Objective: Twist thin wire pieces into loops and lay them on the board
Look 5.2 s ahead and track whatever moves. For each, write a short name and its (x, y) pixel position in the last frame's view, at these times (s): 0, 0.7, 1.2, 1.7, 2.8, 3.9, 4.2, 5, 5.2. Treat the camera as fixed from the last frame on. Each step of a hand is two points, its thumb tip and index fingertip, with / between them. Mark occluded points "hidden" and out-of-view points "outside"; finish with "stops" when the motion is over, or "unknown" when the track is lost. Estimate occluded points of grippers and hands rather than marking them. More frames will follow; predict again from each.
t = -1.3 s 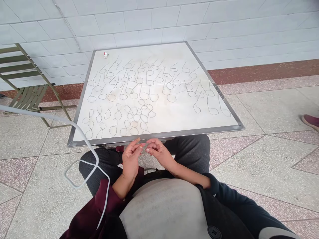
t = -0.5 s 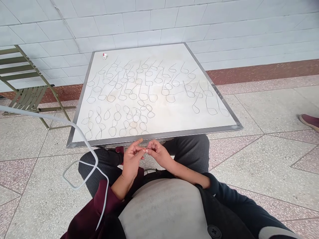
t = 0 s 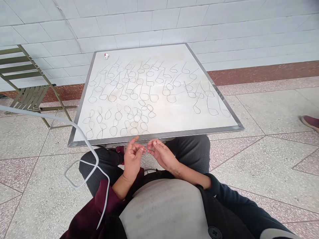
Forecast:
left hand: (144, 147)/(139, 137) (148, 151)/(141, 137) (145, 148)/(138, 137) (148, 151)/(144, 138) (148, 152)/(144, 140) (140, 148)/(134, 138) stops
right hand: (154, 142)/(150, 145) (152, 148)/(150, 151) (149, 147)/(148, 145) (150, 144)/(146, 145) (146, 144)/(143, 148) (144, 150)/(141, 151) (144, 150)/(142, 152) (147, 147)/(145, 148) (147, 147)/(145, 147)

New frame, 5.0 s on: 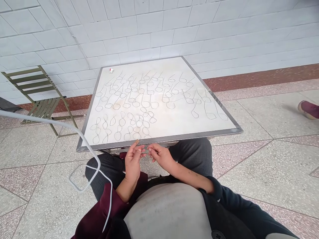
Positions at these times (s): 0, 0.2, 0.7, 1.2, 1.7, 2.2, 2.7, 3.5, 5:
thin twisted wire loop: (146, 151) (146, 151) (146, 151) (144, 154) (146, 152) (148, 151) (146, 151) (146, 150) (155, 135)
right hand: (150, 150)/(147, 151) (150, 150)/(148, 150) (149, 151)/(147, 152) (145, 158)/(148, 149) (148, 155)/(146, 151) (149, 151)/(147, 151) (147, 151)/(145, 151) (148, 150)/(146, 149) (157, 136)/(158, 136)

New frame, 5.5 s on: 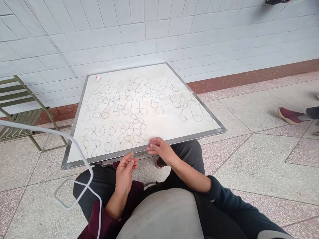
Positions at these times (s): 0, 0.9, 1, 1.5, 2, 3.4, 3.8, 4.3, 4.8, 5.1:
thin looped wire piece: (182, 115) (182, 115) (182, 115) (182, 115) (182, 115) (183, 116) (145, 152) (141, 159) stops
left hand: (134, 160)/(132, 154) (134, 160)/(133, 154) (134, 160)/(133, 154) (140, 162)/(141, 160) (146, 168)/(146, 163) (141, 165)/(142, 160) (140, 163)/(140, 155) (139, 165)/(138, 158) (139, 164)/(140, 159) (139, 163)/(141, 159)
right hand: (149, 144)/(151, 142) (149, 144)/(150, 140) (149, 143)/(150, 139) (155, 153)/(155, 151) (157, 160)/(156, 162) (184, 119)/(184, 120) (151, 156)/(149, 157) (145, 162)/(144, 161) stops

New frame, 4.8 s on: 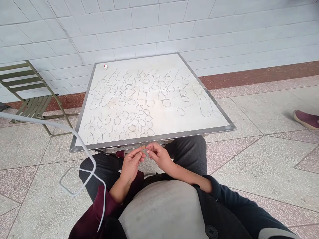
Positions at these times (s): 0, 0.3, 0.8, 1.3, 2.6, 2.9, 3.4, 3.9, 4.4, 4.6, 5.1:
left hand: (143, 152)/(144, 148) (143, 152)/(144, 148) (144, 154)/(146, 149) (146, 157)/(147, 147) (143, 155)/(145, 146) (143, 154)/(146, 148) (140, 152)/(140, 144) (144, 155)/(140, 142) (145, 157)/(140, 142) (146, 157)/(139, 142) (147, 157)/(142, 143)
right hand: (147, 152)/(147, 150) (146, 152)/(146, 151) (151, 144)/(149, 142) (153, 146)/(149, 141) (146, 145)/(146, 147) (148, 145)/(145, 145) (146, 149)/(142, 150) (151, 141)/(149, 141) (151, 146)/(144, 140) (151, 148)/(143, 144) (152, 153)/(147, 157)

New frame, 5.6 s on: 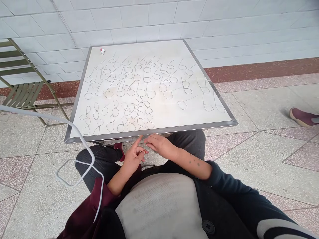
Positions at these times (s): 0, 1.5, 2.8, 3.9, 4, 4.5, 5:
left hand: (145, 151)/(141, 136) (144, 148)/(138, 135) (141, 146)/(133, 134) (139, 146)/(133, 135) (140, 147)/(133, 135) (141, 149)/(137, 137) (142, 150)/(138, 138)
right hand: (147, 144)/(144, 145) (146, 144)/(143, 139) (142, 148)/(147, 143) stops

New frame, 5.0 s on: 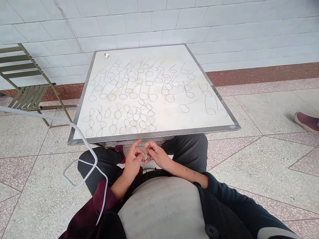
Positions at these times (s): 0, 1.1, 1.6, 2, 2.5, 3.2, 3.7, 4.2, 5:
thin looped wire piece: (146, 152) (143, 150) (143, 149) (140, 152) (141, 152) (139, 153) (141, 150) stops
left hand: (144, 153)/(141, 141) (146, 154)/(142, 141) (145, 153)/(141, 140) (139, 149)/(133, 138) (138, 149)/(132, 137) (136, 149)/(129, 138) (137, 147)/(132, 138) (135, 147)/(132, 138) (139, 150)/(134, 139)
right hand: (145, 150)/(145, 149) (142, 150)/(142, 151) (143, 145)/(142, 149) (142, 157)/(142, 151) (143, 152)/(142, 152) (143, 154)/(141, 153) (145, 151)/(144, 149) stops

